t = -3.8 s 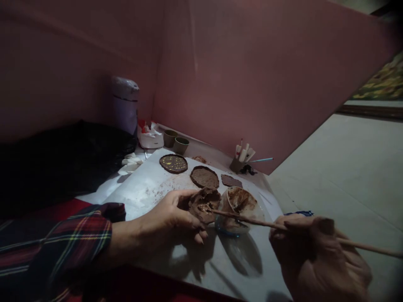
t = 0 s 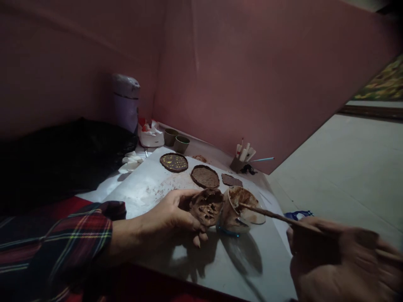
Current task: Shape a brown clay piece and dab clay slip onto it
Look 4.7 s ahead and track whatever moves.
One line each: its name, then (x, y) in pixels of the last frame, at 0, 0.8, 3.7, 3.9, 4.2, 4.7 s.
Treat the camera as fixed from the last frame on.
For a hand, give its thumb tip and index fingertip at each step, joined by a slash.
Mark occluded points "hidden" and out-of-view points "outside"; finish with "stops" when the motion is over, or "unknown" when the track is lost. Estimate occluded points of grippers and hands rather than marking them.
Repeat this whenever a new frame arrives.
long wooden-handled brush: hidden (298, 253) hidden hidden (279, 254) (268, 253)
left hand: (203, 232)/(220, 205) (205, 237)/(220, 207) (200, 229)/(222, 208) (202, 229)/(222, 210) (205, 229)/(222, 215) (206, 229)/(219, 214)

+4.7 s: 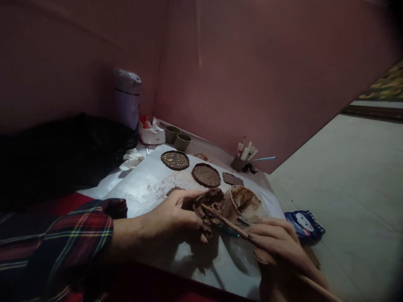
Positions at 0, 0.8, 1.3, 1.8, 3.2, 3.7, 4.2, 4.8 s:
long wooden-handled brush: (274, 256) (323, 241) (326, 230) hidden (337, 218) (315, 235) (288, 255) (286, 253)
left hand: (209, 230)/(222, 214) (205, 224)/(224, 208) (204, 222)/(221, 213) (203, 225)/(222, 213) (209, 193)/(223, 213) (209, 218)/(221, 213) (201, 229)/(221, 216) (200, 229)/(224, 213)
right hand: (255, 245)/(251, 247) (313, 226)/(298, 229) (334, 227)/(317, 225) unknown

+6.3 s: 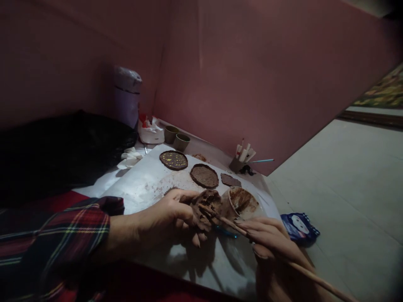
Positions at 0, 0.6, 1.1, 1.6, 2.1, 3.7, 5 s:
long wooden-handled brush: (274, 253) (295, 250) (338, 211) (325, 229) (307, 255) hidden (323, 227)
right hand: (259, 245)/(250, 238) (288, 249)/(282, 240) (270, 208)/(266, 209) unknown

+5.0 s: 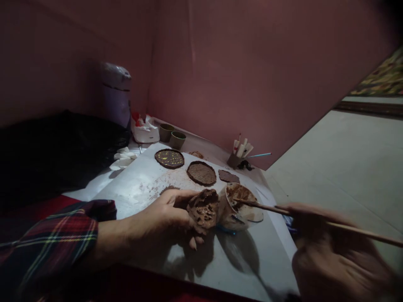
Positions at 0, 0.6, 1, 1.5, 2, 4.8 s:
long wooden-handled brush: (321, 221) (314, 232) (308, 239) (311, 245) (322, 221) (307, 252)
left hand: (197, 233)/(212, 220) (198, 233)/(213, 218) (197, 233)/(216, 215) (197, 232)/(217, 213) (196, 234)/(214, 219) (189, 232)/(217, 205)

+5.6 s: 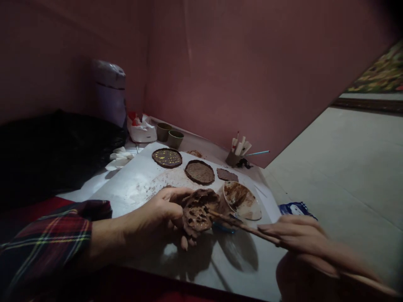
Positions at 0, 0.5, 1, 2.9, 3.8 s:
long wooden-handled brush: (302, 253) (328, 208) (282, 247) (303, 239) (280, 253)
left hand: (183, 231)/(213, 202) (183, 231)/(214, 201) (187, 233)/(216, 208) (187, 233)/(217, 206) (191, 232)/(217, 205)
right hand: (302, 254)/(284, 246) (262, 204)/(259, 206) (279, 253)/(259, 231) (285, 233)/(266, 218) (265, 250)/(252, 232)

